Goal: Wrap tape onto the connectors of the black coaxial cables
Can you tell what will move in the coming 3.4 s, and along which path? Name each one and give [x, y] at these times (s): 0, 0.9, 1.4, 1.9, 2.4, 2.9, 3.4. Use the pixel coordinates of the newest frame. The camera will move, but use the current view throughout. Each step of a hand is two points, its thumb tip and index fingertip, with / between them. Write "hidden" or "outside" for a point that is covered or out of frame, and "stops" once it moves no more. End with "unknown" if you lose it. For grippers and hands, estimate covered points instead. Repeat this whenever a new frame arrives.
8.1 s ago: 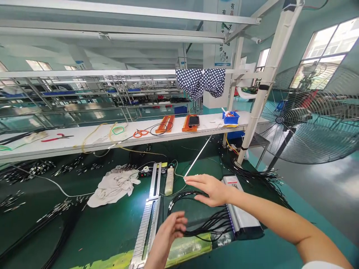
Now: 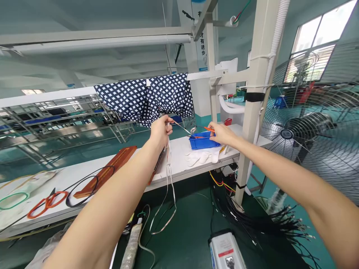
white tape strip with green ring core: [169, 149] [145, 158] [125, 165] [160, 144] [183, 130] [172, 126] [143, 131]
small orange-handled snips: [209, 129] [197, 128] [205, 115] [210, 116] [205, 132] hidden hidden
small white rag: hidden hidden [202, 128] [205, 127] [198, 138] hidden hidden
right hand: [214, 138]/[210, 131] [195, 138]/[198, 132] [203, 120]/[205, 118] [212, 122]/[212, 117] [205, 136]/[207, 135] [194, 139]/[193, 135] [195, 142]/[191, 131]

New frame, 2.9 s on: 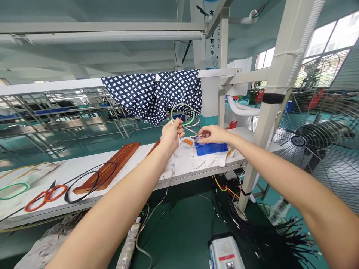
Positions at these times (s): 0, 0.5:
white tape strip with green ring core: [181, 125] [150, 128]
left hand: [181, 117]/[181, 123] [145, 117]/[148, 121]

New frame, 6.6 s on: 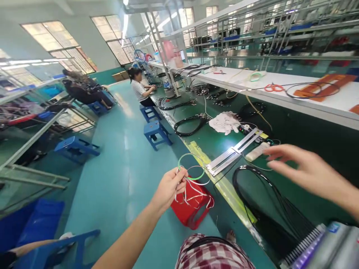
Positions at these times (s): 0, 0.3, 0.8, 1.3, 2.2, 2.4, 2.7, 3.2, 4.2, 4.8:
white tape strip with green ring core: [191, 176] [115, 196] [50, 185] [87, 122] [140, 84] [153, 79] [163, 82] [168, 84] [172, 91] [171, 91]
left hand: [185, 168]/[186, 177] [109, 190]/[114, 196] [47, 182]/[54, 187] [75, 124]/[81, 127] [132, 74]/[134, 77] [146, 71]/[147, 73] [157, 77]/[157, 78] [163, 86]/[163, 87] [164, 100]/[164, 100] [164, 99]/[164, 99]
right hand: [246, 171]/[243, 158] [107, 205]/[119, 192] [42, 189]/[59, 186] [86, 121]/[92, 123] [151, 87]/[153, 89] [163, 85]/[164, 87] [170, 87]/[170, 88] [174, 85]/[175, 86] unknown

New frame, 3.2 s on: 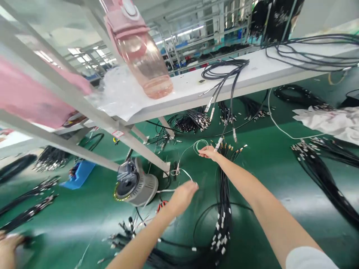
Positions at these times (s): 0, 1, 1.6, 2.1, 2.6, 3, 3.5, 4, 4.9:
white tape strip with green ring core: [188, 161] [192, 167] [190, 171] [168, 216] [160, 244] [157, 225] [166, 206] [170, 219] [189, 207]
left hand: [200, 187]/[198, 191] [197, 218]/[202, 216] [200, 216]/[203, 215] [173, 248]/[173, 250] outside [137, 247]/[142, 245] [149, 224]/[160, 211] [139, 244]/[135, 249] [183, 216]/[186, 204]

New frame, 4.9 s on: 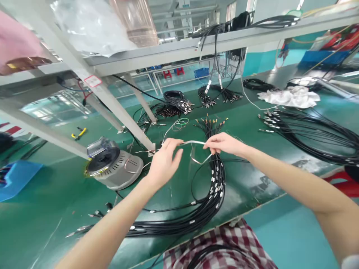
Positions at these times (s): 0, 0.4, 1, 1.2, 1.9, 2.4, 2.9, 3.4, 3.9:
white tape strip with green ring core: [188, 143] [190, 168] [188, 174] [189, 170] [186, 174] [184, 184] [182, 190] [181, 177] [185, 172]
left hand: [183, 152]/[185, 142] [185, 169]/[185, 171] [177, 180]/[176, 179] [186, 196]/[189, 186] [192, 185]/[196, 186] [185, 204]/[185, 221] [182, 204]/[181, 217] [197, 193]/[200, 197] [202, 193]/[203, 190]
right hand: [205, 146]/[204, 150] [209, 171]/[206, 178] [213, 178]/[210, 179] [213, 179]/[208, 176] [213, 190]/[206, 187] [202, 195]/[195, 196] [202, 204]/[202, 204] [203, 198]/[200, 199] [205, 193]/[201, 194]

